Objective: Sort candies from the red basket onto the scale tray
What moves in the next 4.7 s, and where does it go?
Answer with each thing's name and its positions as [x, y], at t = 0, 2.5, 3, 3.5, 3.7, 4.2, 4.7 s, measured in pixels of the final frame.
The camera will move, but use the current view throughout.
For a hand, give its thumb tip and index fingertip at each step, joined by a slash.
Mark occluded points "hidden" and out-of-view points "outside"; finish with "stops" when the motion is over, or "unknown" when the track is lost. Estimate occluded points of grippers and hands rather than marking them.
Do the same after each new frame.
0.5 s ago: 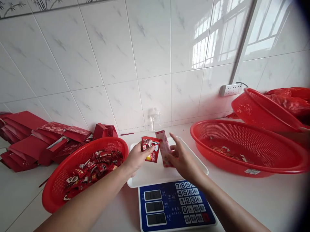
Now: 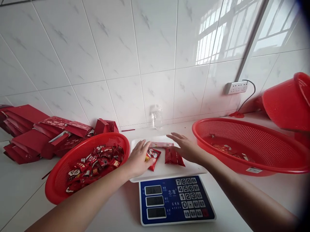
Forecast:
left hand: [154, 159]/[152, 141] [110, 160]/[112, 150] unknown
right hand: [171, 146]/[166, 135] [173, 175]/[164, 156] [140, 166]/[133, 140] [161, 177]/[154, 158] [160, 181]/[154, 160] [142, 189]/[134, 162] [153, 193]/[143, 169]

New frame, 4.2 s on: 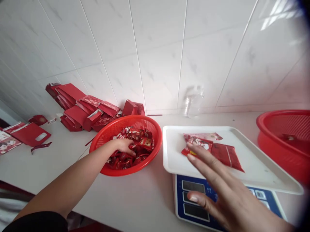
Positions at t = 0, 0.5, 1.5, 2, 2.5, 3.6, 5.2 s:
red snack packet with cartoon face and yellow label: [197, 146] [197, 146] [197, 146] [197, 146] [197, 146] [197, 146] [201, 154]
large red snack packet with plain red back: [227, 156] [227, 156] [227, 156] [227, 156] [227, 156] [227, 156] [236, 165]
small red candy with gold lettering: hidden [133, 146] [167, 152] [187, 149] [190, 141] hidden hidden
small dark red candy with white lettering: hidden hidden [191, 141] [242, 145] [219, 142] hidden [217, 140]
left hand: [135, 156]/[135, 147] [130, 149]/[131, 146] [183, 143]/[185, 134] [196, 138]/[198, 129] [203, 145]/[195, 131] [232, 176]/[218, 140] [211, 168]/[202, 145]
right hand: [192, 188]/[188, 155] [207, 197]/[197, 166] [220, 180]/[218, 146] [241, 145]/[232, 131] [227, 142]/[219, 130] [233, 123]/[247, 90] [231, 155]/[216, 138]

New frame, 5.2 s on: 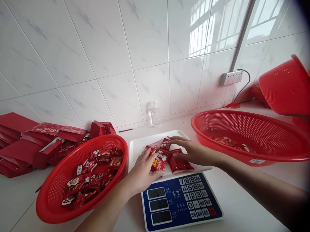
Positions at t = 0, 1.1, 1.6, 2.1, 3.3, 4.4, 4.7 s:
small bright red candy packet: hidden hidden [101, 172] [118, 167] [140, 169] [153, 195] [154, 194]
left hand: [164, 172]/[158, 153] [107, 176]/[108, 166] [102, 175]/[104, 173] [118, 160]/[119, 155] [137, 172]/[134, 159] [149, 181]/[158, 189] [151, 180]/[158, 186]

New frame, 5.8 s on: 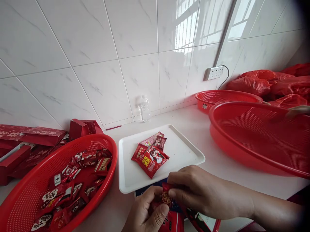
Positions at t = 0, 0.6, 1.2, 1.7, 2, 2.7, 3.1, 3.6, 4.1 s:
red snack packet with cartoon face and yellow label: [152, 160] [152, 160] [152, 160] [152, 160] [152, 160] [149, 162] [147, 148] [195, 111] hidden
large red snack packet with plain red back: [201, 219] [206, 191] [210, 189] [188, 210] [154, 216] [167, 216] stops
small bright red candy packet: [170, 208] [162, 195] [170, 161] [180, 147] stops
left hand: [168, 202]/[170, 199] [160, 198]/[156, 190] [156, 195]/[152, 176] [174, 228]/[173, 188] [170, 216]/[170, 188] outside/[183, 203] outside/[184, 203] outside/[184, 204] outside/[183, 204]
right hand: [168, 193]/[179, 202] [169, 167]/[168, 171] [174, 164]/[186, 171] [174, 178]/[160, 168] [161, 216]/[143, 195] [155, 174]/[140, 156] [151, 152]/[141, 144] [194, 113]/[187, 106] [196, 130]/[192, 120]

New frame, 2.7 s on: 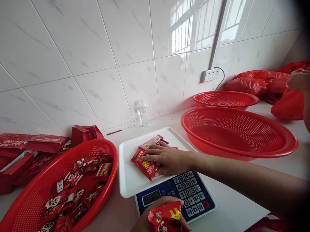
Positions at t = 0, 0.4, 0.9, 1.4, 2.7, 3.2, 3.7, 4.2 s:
red snack packet with cartoon face and yellow label: [149, 165] [146, 152] [190, 114] hidden hidden hidden [222, 142] [222, 142]
long pink candy packet: [152, 141] [152, 141] [152, 141] [152, 141] [152, 141] [152, 141] [151, 139] [150, 152]
small red candy with gold lettering: [138, 155] [138, 155] [138, 155] [138, 155] [138, 155] [138, 155] [135, 158] [160, 157]
small dark red candy with white lettering: [158, 146] [158, 146] [158, 146] [158, 146] [179, 132] [193, 135] [209, 139] [209, 139]
small bright red candy packet: [174, 148] [174, 148] [174, 148] [174, 148] [183, 138] hidden hidden hidden
right hand: [155, 177]/[140, 160] [150, 155]/[140, 148] [190, 116]/[183, 109] [194, 132]/[190, 122] [178, 126]/[180, 132] [187, 128]/[185, 125] [130, 161]/[134, 143] [156, 156]/[149, 146]

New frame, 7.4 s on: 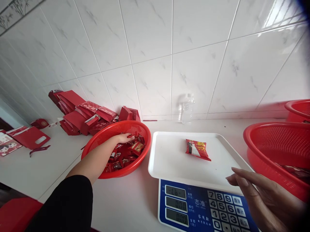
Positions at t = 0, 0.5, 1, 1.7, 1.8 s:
dark maroon candy with white label: hidden hidden hidden [185, 142] [198, 157]
small bunch of red and yellow candies: hidden hidden [132, 138] [170, 143] [177, 143]

